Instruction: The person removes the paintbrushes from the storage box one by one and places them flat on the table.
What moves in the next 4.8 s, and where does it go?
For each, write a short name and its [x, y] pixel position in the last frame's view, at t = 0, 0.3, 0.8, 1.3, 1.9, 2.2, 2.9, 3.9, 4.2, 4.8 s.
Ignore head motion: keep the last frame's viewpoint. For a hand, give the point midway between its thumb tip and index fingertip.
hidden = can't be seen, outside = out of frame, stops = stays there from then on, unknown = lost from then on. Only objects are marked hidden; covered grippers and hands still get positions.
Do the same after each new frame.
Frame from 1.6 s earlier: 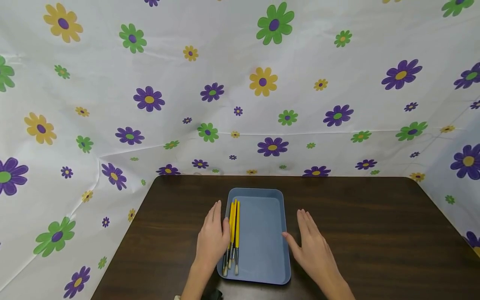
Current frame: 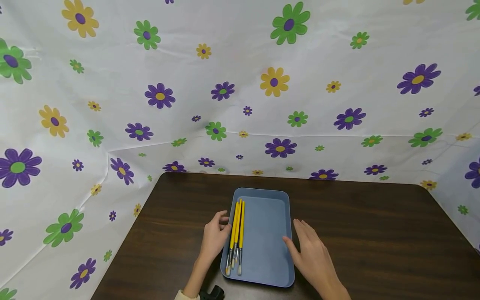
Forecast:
right hand: [292, 231] [288, 231] [274, 227] [261, 225] [253, 225] [249, 228] [248, 231] [241, 232] [241, 232] [237, 233]

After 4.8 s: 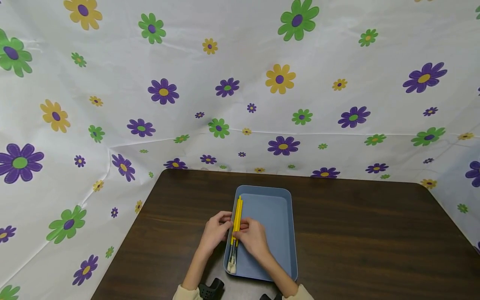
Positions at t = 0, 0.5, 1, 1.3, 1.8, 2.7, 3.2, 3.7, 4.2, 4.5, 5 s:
yellow-handled paintbrush: [236, 233] [240, 231] [241, 232] [242, 231] [248, 229] [274, 219] [287, 217] [300, 218] [312, 220] [318, 222] [321, 224]
right hand: [239, 230] [244, 230] [244, 230] [245, 230] [251, 227] [278, 216] [292, 215] [305, 218] [317, 220] [324, 222] [327, 224]

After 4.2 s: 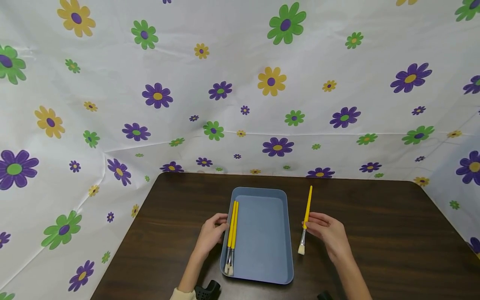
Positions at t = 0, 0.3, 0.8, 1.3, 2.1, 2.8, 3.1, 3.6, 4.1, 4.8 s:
yellow-handled paintbrush: [307, 220] [313, 222] [316, 224] [316, 229] [317, 234] stops
right hand: [312, 219] [319, 222] [322, 223] [323, 229] [324, 236] [325, 236] [325, 235] [326, 232] [323, 226] [318, 218]

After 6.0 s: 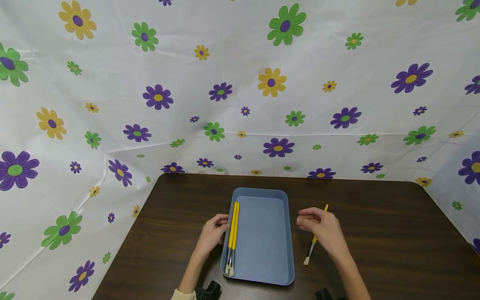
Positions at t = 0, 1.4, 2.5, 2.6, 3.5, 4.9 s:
right hand: [303, 217] [279, 221] [258, 227] [256, 227] [246, 234] [236, 240]

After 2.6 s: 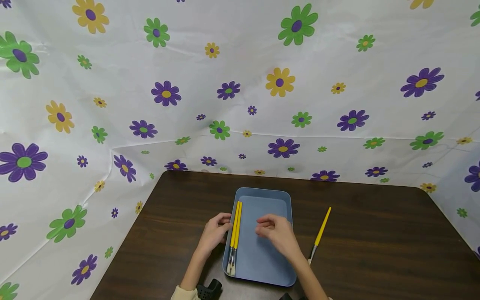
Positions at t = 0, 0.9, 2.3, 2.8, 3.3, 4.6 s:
right hand: [260, 227] [249, 233] [238, 240] [238, 238] [240, 238] [245, 236]

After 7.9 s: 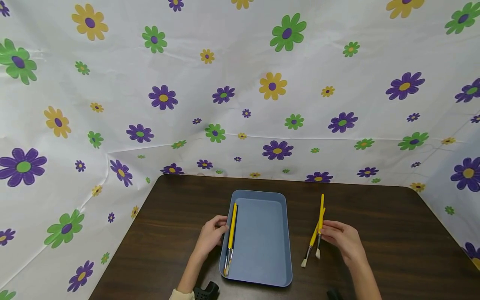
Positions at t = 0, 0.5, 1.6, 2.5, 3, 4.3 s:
right hand: [327, 227] [332, 230] [331, 239] [332, 236] [331, 234] [311, 228]

